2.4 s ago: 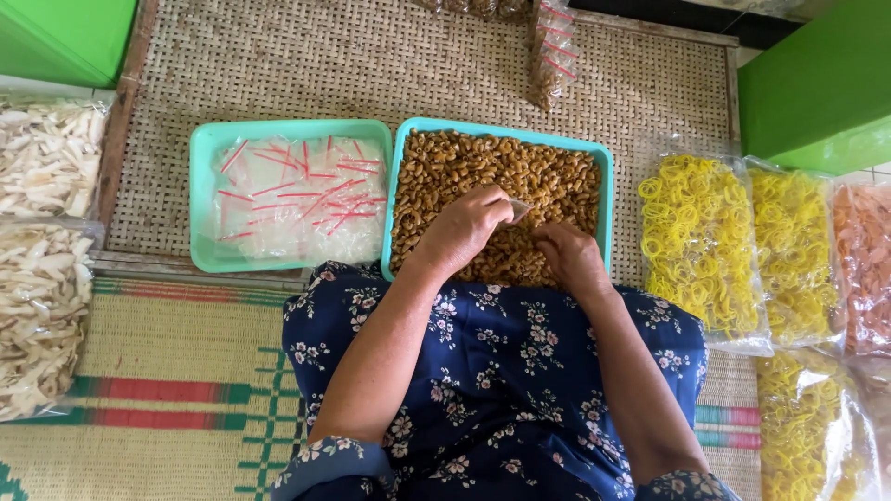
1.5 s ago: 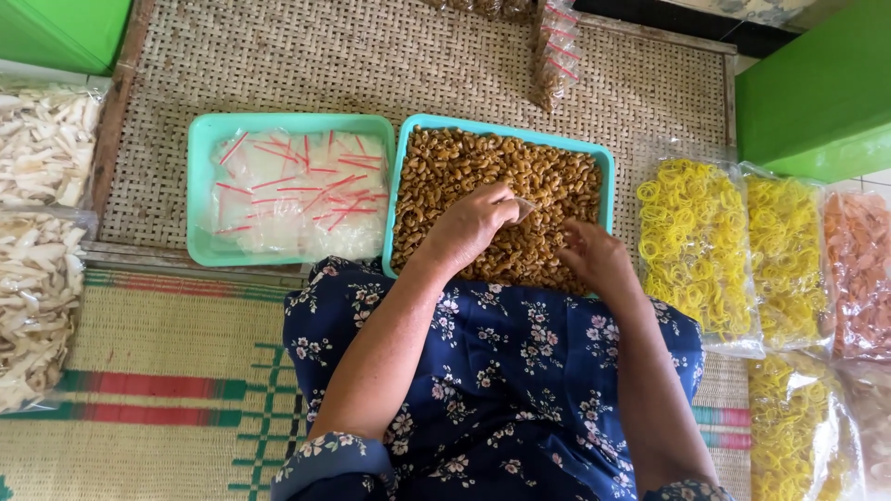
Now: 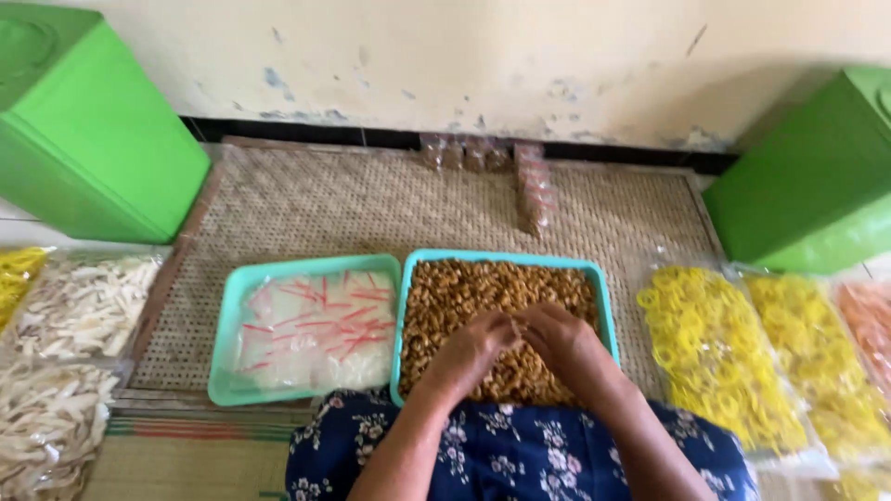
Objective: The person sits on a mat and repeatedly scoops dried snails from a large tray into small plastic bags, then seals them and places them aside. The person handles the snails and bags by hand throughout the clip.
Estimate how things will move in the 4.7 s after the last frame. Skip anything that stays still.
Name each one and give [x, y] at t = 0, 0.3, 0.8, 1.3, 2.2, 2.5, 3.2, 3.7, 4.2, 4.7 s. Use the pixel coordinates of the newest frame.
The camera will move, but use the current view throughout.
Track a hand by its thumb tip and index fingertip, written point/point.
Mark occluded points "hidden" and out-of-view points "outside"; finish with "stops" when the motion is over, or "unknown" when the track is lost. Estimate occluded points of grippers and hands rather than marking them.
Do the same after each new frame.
right hand: [517, 331]/[511, 321] [560, 356]/[558, 331] [535, 376]/[528, 364] [547, 327]/[542, 320] [528, 374]/[523, 360] [542, 367]/[537, 360] [561, 384]/[570, 348] [548, 377]/[541, 366] [510, 326]/[508, 310] [541, 396]/[547, 358]

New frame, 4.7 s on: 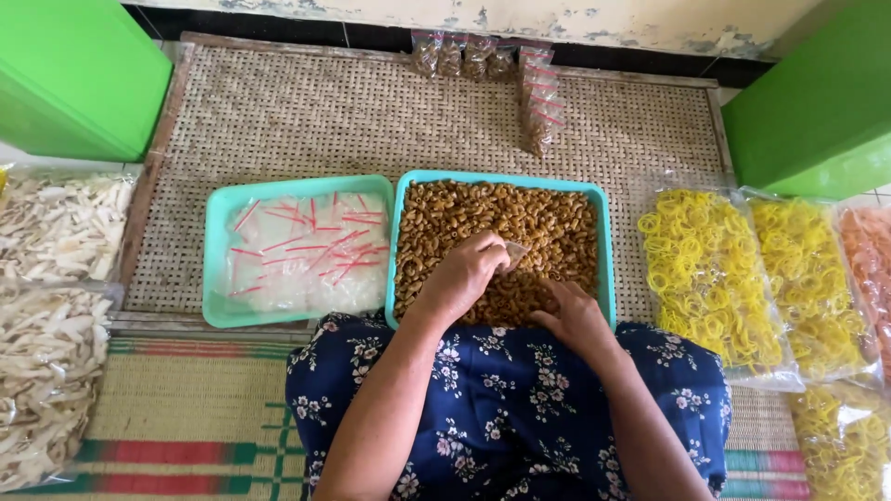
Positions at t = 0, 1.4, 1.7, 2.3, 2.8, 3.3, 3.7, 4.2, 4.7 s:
right hand: [532, 318]/[541, 281] [544, 310]/[550, 280] [529, 313]/[529, 289] [540, 265]/[539, 254] [518, 254]/[509, 238] [521, 302]/[523, 274] [515, 299]/[513, 287] [532, 258]/[530, 248] [537, 305]/[545, 278]

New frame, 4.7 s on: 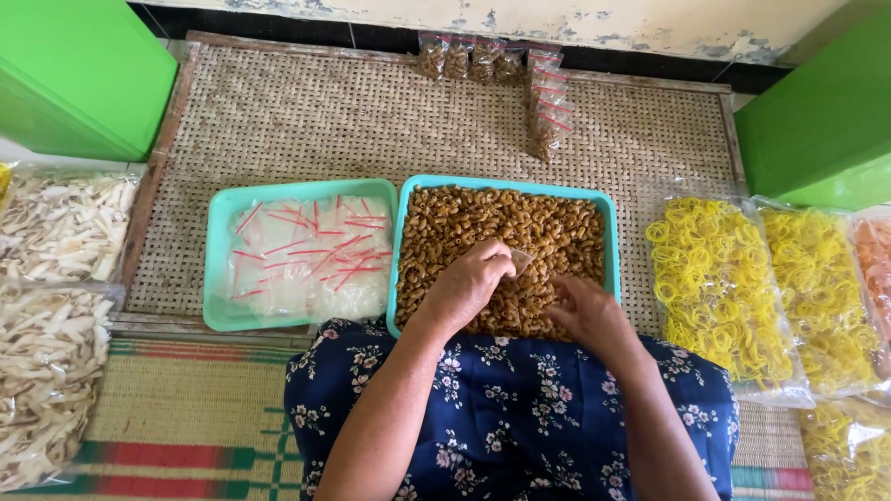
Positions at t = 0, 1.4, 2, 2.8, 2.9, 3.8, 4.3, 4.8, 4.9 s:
right hand: [544, 314]/[551, 287] [516, 260]/[510, 246] [527, 307]/[532, 277] [544, 250]/[537, 232] [552, 251]/[547, 228] [551, 269]/[545, 268] [545, 286]/[552, 259] [535, 310]/[533, 292] [537, 309]/[533, 297]

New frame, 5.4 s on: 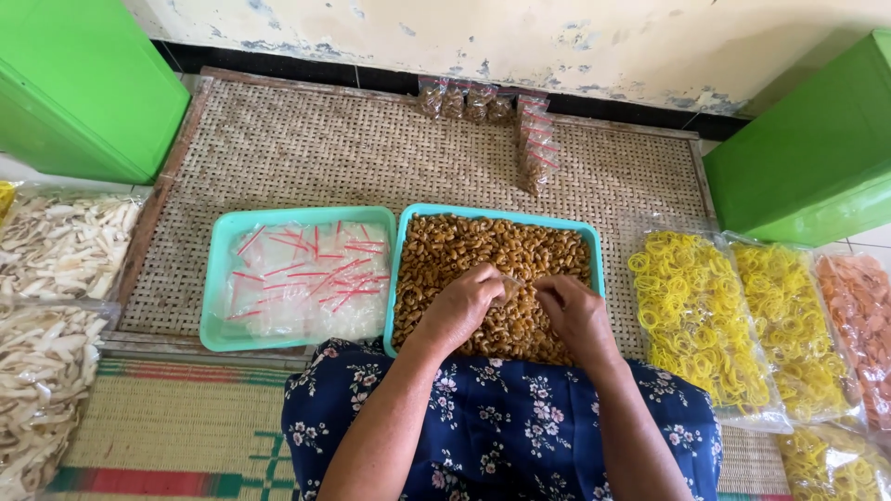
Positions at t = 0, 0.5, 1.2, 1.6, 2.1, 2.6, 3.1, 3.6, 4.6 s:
right hand: [536, 293]/[532, 290] [533, 297]/[533, 273] [521, 329]/[518, 322] [515, 277]/[511, 267] [520, 313]/[519, 284] [532, 317]/[526, 310] [519, 268]/[507, 259] [521, 286]/[516, 263] [509, 296]/[500, 278]

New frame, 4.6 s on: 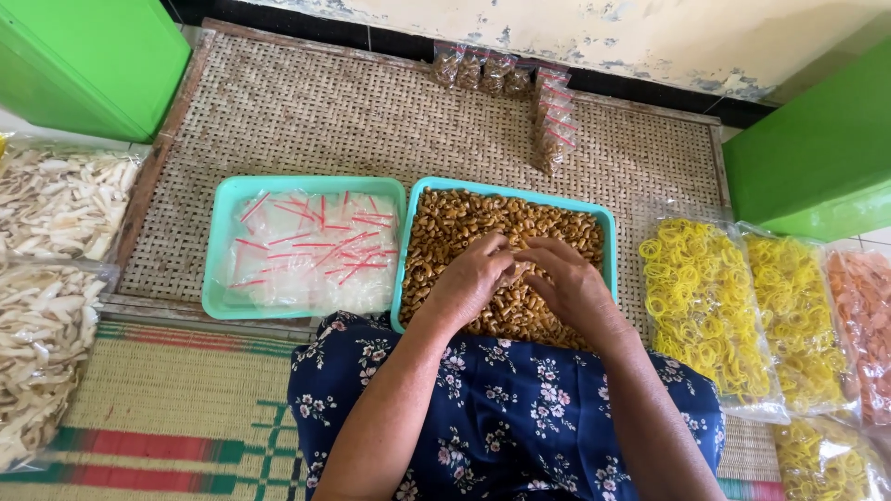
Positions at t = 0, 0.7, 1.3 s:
left hand: [502, 276]/[506, 274] [513, 270]/[522, 250] [513, 265]/[522, 251]

